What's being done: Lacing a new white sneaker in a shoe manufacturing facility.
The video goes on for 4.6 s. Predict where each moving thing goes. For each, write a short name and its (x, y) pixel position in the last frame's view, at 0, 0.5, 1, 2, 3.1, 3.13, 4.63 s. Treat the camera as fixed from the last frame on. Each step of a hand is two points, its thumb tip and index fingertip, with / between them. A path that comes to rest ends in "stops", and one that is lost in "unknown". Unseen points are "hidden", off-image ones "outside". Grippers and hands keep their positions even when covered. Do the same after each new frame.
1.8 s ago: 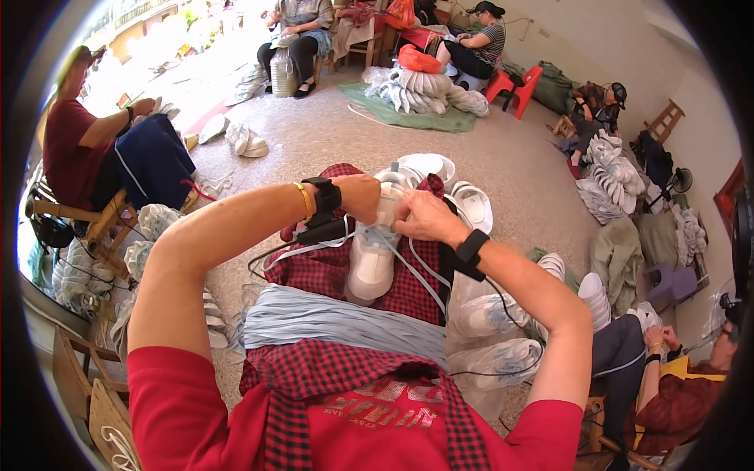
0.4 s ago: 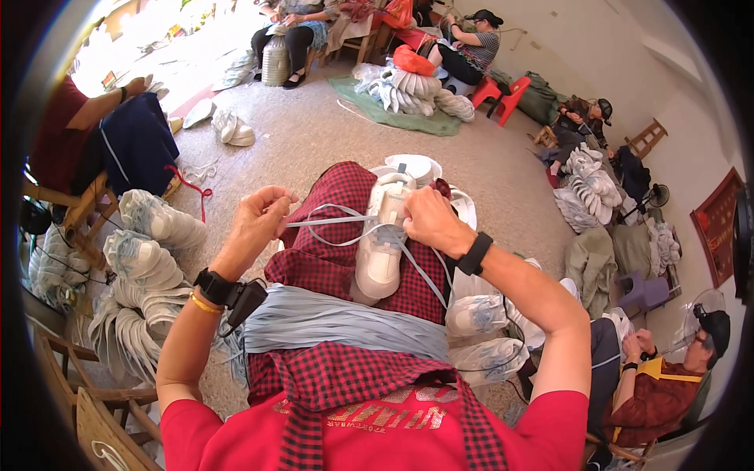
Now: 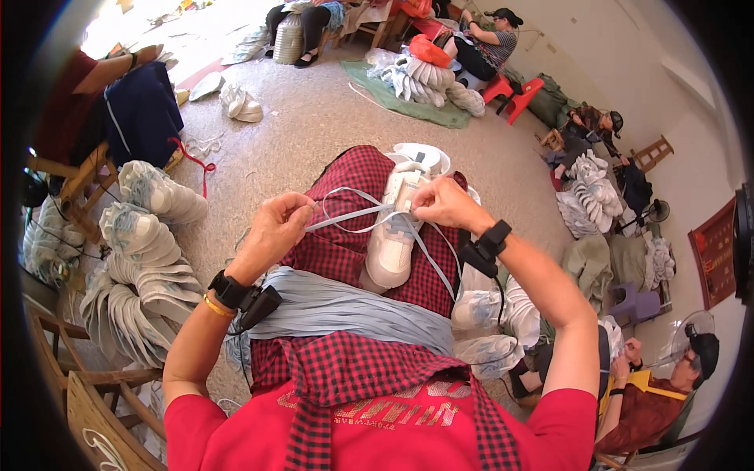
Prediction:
left hand: (311, 208)/(317, 213) (316, 222)/(321, 227) (318, 222)/(321, 230) (374, 215)/(378, 211) (380, 197)/(378, 195) (378, 197)/(376, 195) (395, 197)/(399, 194)
right hand: (420, 215)/(419, 210) (416, 210)/(418, 205) (406, 205)/(407, 203) (293, 69)/(309, 76) (406, 209)/(407, 188) stops

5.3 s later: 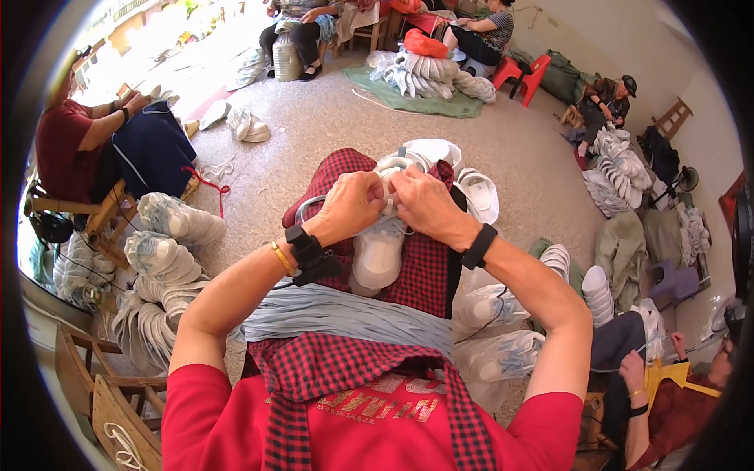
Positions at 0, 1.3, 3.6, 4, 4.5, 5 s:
left hand: (377, 201)/(375, 197) (364, 205)/(350, 205) (381, 217)/(381, 213) (365, 204)/(362, 200) (303, 192)/(301, 194) (352, 203)/(357, 192)
right hand: (408, 199)/(399, 185) (449, 192)/(456, 192) (420, 226)/(424, 223) (413, 218)/(435, 219) (407, 216)/(410, 204) (412, 209)/(410, 202)

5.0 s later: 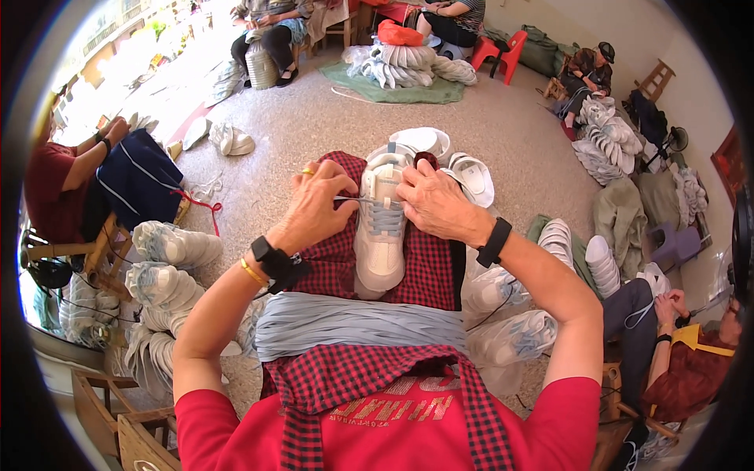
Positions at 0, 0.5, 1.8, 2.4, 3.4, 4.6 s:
left hand: (349, 206)/(352, 194) (361, 194)/(362, 194) (345, 199)/(350, 195) (149, 163)/(154, 156) (351, 169)/(358, 165) (353, 204)/(360, 196)
right hand: (410, 204)/(407, 198) (399, 210)/(400, 202) (438, 202)/(436, 198) (604, 203)/(601, 193) (413, 201)/(413, 196) (410, 207)/(416, 204)

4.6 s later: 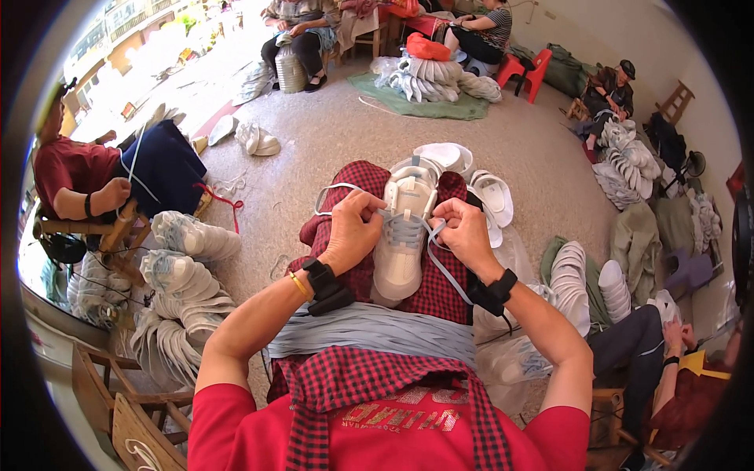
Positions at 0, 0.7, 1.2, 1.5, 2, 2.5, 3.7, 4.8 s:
left hand: (375, 214)/(382, 207) (376, 215)/(385, 212) (373, 212)/(385, 207) (375, 210)/(394, 196) (378, 212)/(383, 202) (384, 213)/(386, 206) (358, 170)/(362, 178) (359, 191)/(360, 203)
right hand: (430, 220)/(436, 218) (437, 224)/(430, 205) (432, 219)/(432, 211) (432, 195)/(420, 192) (398, 207)/(399, 198) (400, 214)/(402, 206) (508, 169)/(501, 161) (434, 207)/(440, 207)

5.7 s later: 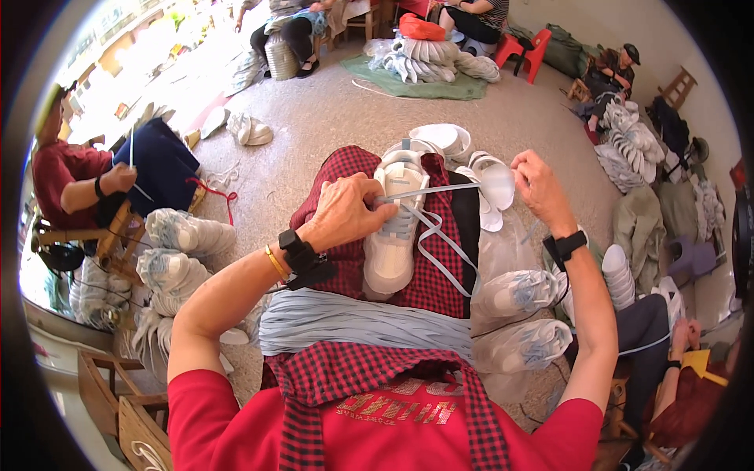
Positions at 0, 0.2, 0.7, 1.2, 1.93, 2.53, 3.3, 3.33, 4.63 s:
left hand: (390, 211)/(372, 202) (389, 208)/(375, 204) (372, 196)/(371, 192) (375, 194)/(380, 185) (376, 196)/(386, 183) (380, 211)/(384, 203) (376, 204)/(372, 203) (375, 204)/(371, 203) (383, 198)/(373, 185)
right hand: (515, 174)/(521, 178) (512, 179)/(520, 184) (526, 171)/(534, 175) (428, 193)/(425, 175) (404, 205)/(403, 199) (421, 204)/(414, 193) (410, 202)/(419, 194) (410, 202)/(418, 194) (456, 183)/(467, 183)

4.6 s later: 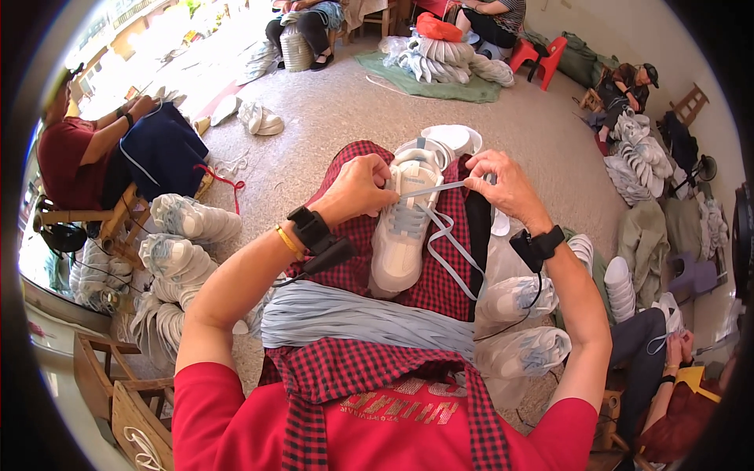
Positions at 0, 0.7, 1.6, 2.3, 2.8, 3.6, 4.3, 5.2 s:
left hand: (393, 194)/(384, 181) (421, 182)/(421, 179) (236, 121)/(235, 121) (330, 158)/(333, 147) (384, 175)/(382, 176) (342, 168)/(342, 159) (375, 179)/(366, 182) (376, 186)/(395, 177)
right hand: (467, 184)/(478, 185) (437, 208)/(440, 179) (455, 181)/(449, 175) (445, 227)/(444, 220) (442, 211)/(439, 205) (450, 195)/(450, 183) (436, 203)/(430, 191) (471, 201)/(474, 198)

